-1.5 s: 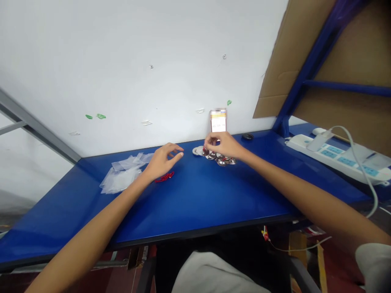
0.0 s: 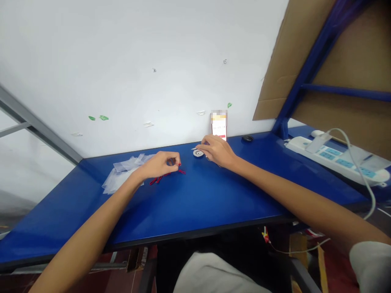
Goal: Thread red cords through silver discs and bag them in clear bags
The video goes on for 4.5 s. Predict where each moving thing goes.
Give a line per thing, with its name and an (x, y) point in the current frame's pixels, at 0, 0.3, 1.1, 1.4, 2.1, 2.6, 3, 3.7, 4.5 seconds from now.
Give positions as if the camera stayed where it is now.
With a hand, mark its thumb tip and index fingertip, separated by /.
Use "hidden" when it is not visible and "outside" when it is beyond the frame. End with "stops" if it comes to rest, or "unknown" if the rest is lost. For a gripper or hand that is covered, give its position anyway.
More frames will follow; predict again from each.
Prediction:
silver disc: (196, 148) (196, 149) (192, 152) (191, 162) (191, 160) stops
red cord: (178, 167) (177, 167) (180, 160) (185, 156) (189, 157) stops
left hand: (178, 168)/(178, 169) (176, 170)/(175, 170) (180, 162)/(179, 162) (186, 158)/(187, 157) (187, 161)/(188, 161) (190, 159)/(190, 160) (191, 158)/(190, 159) (193, 159)/(189, 159) (192, 160)/(184, 157)
right hand: (201, 149)/(197, 150) (201, 150)/(197, 149) (198, 154)/(193, 152) (193, 161)/(192, 159) (193, 160)/(191, 155) (192, 161)/(191, 155) (192, 159)/(190, 154) (193, 159)/(189, 154) (193, 160)/(191, 159)

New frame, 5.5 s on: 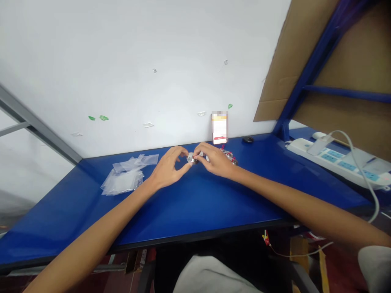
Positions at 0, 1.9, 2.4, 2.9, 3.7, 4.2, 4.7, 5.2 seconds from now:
silver disc: hidden (197, 154) (193, 154) (191, 161) (191, 161) (188, 161) (191, 161) (196, 166)
red cord: hidden (177, 168) (181, 156) (189, 160) (190, 160) (187, 160) (192, 160) (196, 162)
left hand: (192, 164)/(190, 159) (175, 172)/(176, 171) (183, 159)/(184, 157) (190, 162)/(189, 161) (191, 163)/(191, 163) (191, 163)/(190, 163) (189, 159)/(190, 159) (197, 168)/(197, 164)

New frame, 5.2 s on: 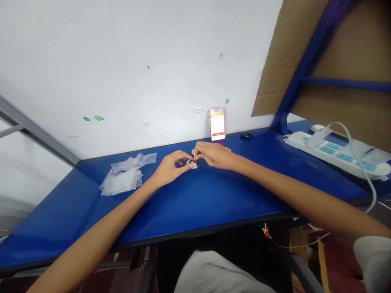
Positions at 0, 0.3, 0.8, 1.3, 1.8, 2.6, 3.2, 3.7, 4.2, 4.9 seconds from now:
silver disc: (194, 164) (219, 148) (211, 152) hidden hidden hidden hidden hidden hidden hidden
red cord: (194, 160) (219, 142) (213, 147) hidden hidden hidden hidden hidden hidden hidden
silver disc: hidden (196, 152) (196, 152) (196, 152) (196, 151) (188, 157) (186, 158) (187, 159) (187, 159) (194, 163)
red cord: hidden hidden hidden hidden (166, 172) (182, 157) (186, 156) (186, 158) (187, 158) (192, 159)
left hand: (195, 166)/(195, 162) (180, 156)/(181, 157) (173, 158)/(170, 163) (167, 174)/(170, 175) (164, 172)/(165, 174) (184, 158)/(186, 158) (185, 158)/(187, 157) (186, 161)/(186, 161) (188, 160)/(186, 159) (193, 163)/(194, 160)
right hand: (200, 155)/(197, 158) (222, 142)/(219, 143) (211, 142)/(211, 143) (200, 154)/(197, 154) (200, 151)/(198, 153) (193, 161)/(188, 157) (192, 161)/(186, 159) (190, 164)/(184, 159) (189, 163)/(185, 154) (196, 155)/(191, 154)

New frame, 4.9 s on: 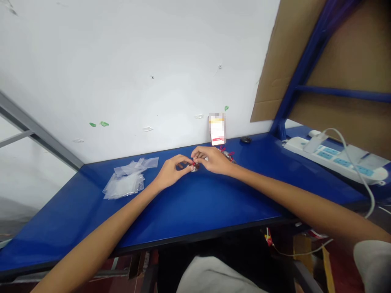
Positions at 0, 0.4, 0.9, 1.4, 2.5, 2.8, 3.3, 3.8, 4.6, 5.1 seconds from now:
silver disc: (194, 167) (212, 168) (211, 168) (211, 168) hidden hidden hidden hidden hidden hidden
red cord: (193, 164) (211, 162) hidden hidden hidden hidden hidden hidden hidden hidden
silver disc: (197, 156) (197, 156) (196, 157) (194, 156) (189, 162) stops
red cord: hidden hidden hidden (169, 176) (184, 160) (182, 161) (184, 161) (186, 160) stops
left hand: (193, 167)/(195, 165) (177, 156)/(178, 152) (171, 176)/(172, 175) (168, 178)/(168, 179) (184, 160)/(180, 160) (184, 161)/(180, 158) (186, 162)/(186, 160) (185, 163)/(187, 163) (184, 164)/(186, 165) (192, 161)/(190, 163)
right hand: (196, 159)/(192, 158) (212, 165)/(207, 166) (199, 161)/(196, 161) (197, 160)/(193, 161) (194, 167)/(185, 161) (195, 164)/(186, 160) (192, 164)/(185, 158) (193, 168)/(182, 156) (193, 169)/(181, 156) (192, 159)/(190, 161)

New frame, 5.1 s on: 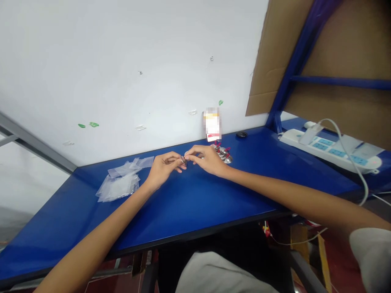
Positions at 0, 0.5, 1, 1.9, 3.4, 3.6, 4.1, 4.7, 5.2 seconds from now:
silver disc: (184, 160) (189, 164) (206, 160) hidden hidden hidden hidden hidden hidden
red cord: (183, 159) (188, 161) (204, 155) hidden hidden hidden hidden hidden hidden
silver disc: (189, 153) (189, 153) (189, 153) (188, 155) (184, 160) stops
red cord: hidden hidden hidden (157, 181) (181, 158) stops
left hand: (186, 159)/(185, 161) (190, 165)/(188, 164) (172, 154)/(172, 162) (155, 185)/(153, 186) (181, 161)/(182, 160) (181, 161)/(181, 161) (180, 160)/(182, 162) (181, 159)/(181, 163) (185, 161)/(184, 160)
right hand: (186, 157)/(185, 159) (193, 162)/(189, 163) (207, 152)/(204, 153) (192, 158)/(189, 159) (187, 165)/(180, 156) (187, 164)/(179, 156) (187, 165)/(177, 155) (187, 162)/(178, 156) (186, 162)/(179, 156)

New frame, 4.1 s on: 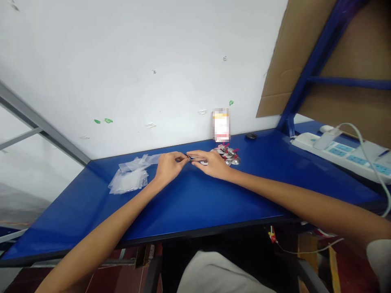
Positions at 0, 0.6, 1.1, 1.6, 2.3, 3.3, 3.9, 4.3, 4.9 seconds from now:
silver disc: (189, 158) (189, 157) (190, 158) (190, 159) (192, 157) (220, 149) hidden hidden hidden
red cord: (188, 157) (187, 155) (189, 156) (192, 156) (193, 155) (218, 149) hidden hidden hidden
red cord: hidden hidden hidden hidden hidden (157, 181) (160, 181) (176, 159) (185, 156)
left hand: (188, 159)/(189, 160) (189, 158)/(189, 161) (193, 159)/(192, 159) (193, 161)/(193, 159) (191, 157)/(193, 158) (170, 167)/(171, 168) (159, 182)/(161, 182) (176, 164)/(176, 163) (186, 157)/(185, 155)
right hand: (194, 164)/(185, 154) (195, 161)/(186, 154) (194, 160)/(188, 154) (193, 160)/(190, 156) (197, 156)/(195, 158) (216, 153)/(215, 155) (198, 159)/(196, 158) (198, 154)/(197, 157) (198, 161)/(193, 157)

